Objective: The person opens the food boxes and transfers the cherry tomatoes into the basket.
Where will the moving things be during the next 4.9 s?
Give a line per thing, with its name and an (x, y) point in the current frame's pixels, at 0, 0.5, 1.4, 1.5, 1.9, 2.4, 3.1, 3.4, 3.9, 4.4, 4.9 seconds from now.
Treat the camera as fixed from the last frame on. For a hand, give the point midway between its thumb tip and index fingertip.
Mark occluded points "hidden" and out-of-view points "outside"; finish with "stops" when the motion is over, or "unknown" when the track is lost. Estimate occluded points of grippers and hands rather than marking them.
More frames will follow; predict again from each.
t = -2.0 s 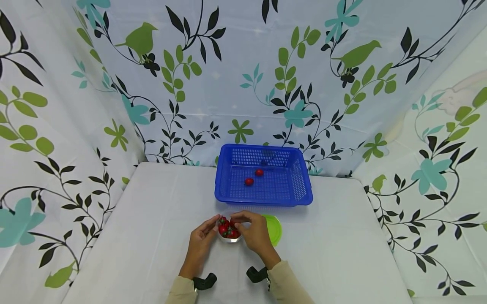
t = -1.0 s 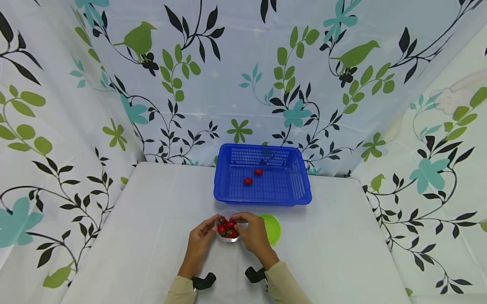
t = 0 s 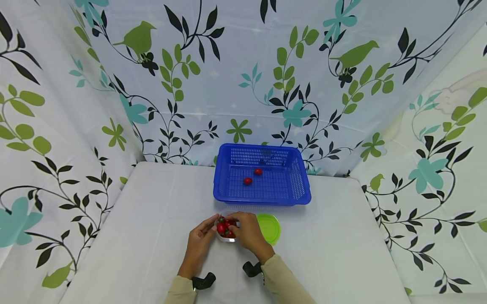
red cherry tomato: (225, 223) (225, 224) (227, 221) (227, 219) (232, 213) (239, 200) (248, 185) (253, 179) (258, 172) (257, 168) (257, 167)
right hand: (223, 222) (224, 223) (225, 219) (225, 219) (228, 212) (237, 198) (247, 183) (252, 176) (256, 170) (256, 166) (254, 164)

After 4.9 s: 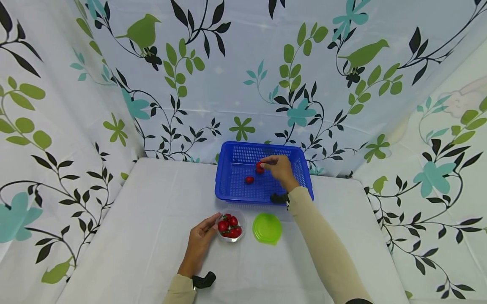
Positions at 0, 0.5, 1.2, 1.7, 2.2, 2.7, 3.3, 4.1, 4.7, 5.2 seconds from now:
red cherry tomato: (259, 166) (259, 168) (259, 172) (258, 176) stops
right hand: (257, 163) (257, 165) (256, 171) (255, 174) (256, 173) (253, 161) (244, 169) (234, 202) (225, 216) (221, 222)

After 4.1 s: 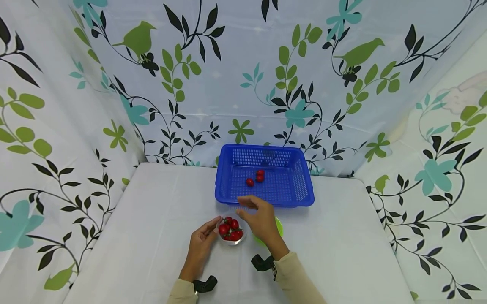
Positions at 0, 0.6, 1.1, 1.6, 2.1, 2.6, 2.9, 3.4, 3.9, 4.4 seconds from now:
red cherry tomato: (224, 229) (224, 229) (224, 229) (223, 229) (224, 228) (229, 223) (234, 215) (244, 198) (254, 185) (260, 178)
right hand: (233, 204) (225, 218) (221, 225) (218, 228) (220, 227) (226, 221) (230, 214) (239, 198) (250, 185) (258, 177)

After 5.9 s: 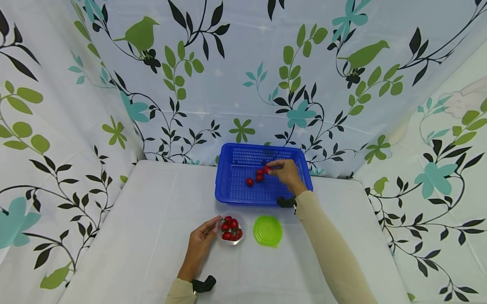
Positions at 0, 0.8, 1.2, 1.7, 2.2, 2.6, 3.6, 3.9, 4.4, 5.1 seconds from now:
right hand: (264, 169) (265, 170) (265, 172) (264, 174) (263, 176) (264, 172) (248, 178) (243, 190) (237, 208) (227, 220)

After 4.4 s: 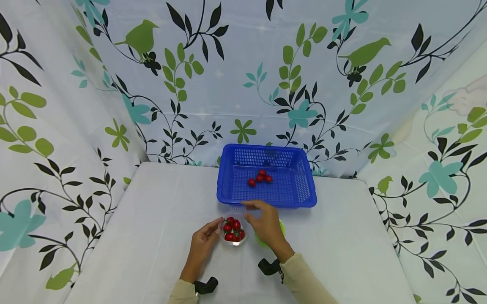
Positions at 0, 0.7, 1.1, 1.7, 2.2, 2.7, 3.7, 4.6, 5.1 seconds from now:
red cherry tomato: (230, 220) (230, 220) (230, 220) (228, 225) (228, 225) (229, 226) (237, 209) (248, 189) (254, 178)
right hand: (239, 209) (228, 220) (223, 222) (219, 226) (221, 226) (224, 224) (233, 208) (243, 189) (250, 177)

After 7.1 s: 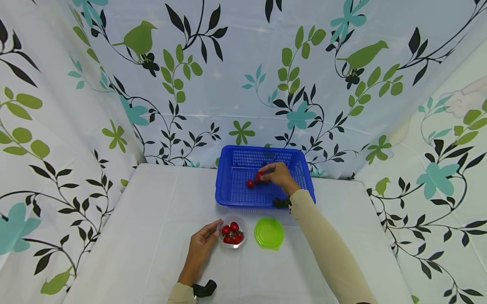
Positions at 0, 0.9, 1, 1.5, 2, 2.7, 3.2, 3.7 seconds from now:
red cherry tomato: (259, 176) (258, 179) (258, 180) (257, 182) (256, 188) stops
right hand: (256, 175) (256, 180) (256, 180) (255, 181) (254, 180) (250, 172) (247, 181) (240, 200)

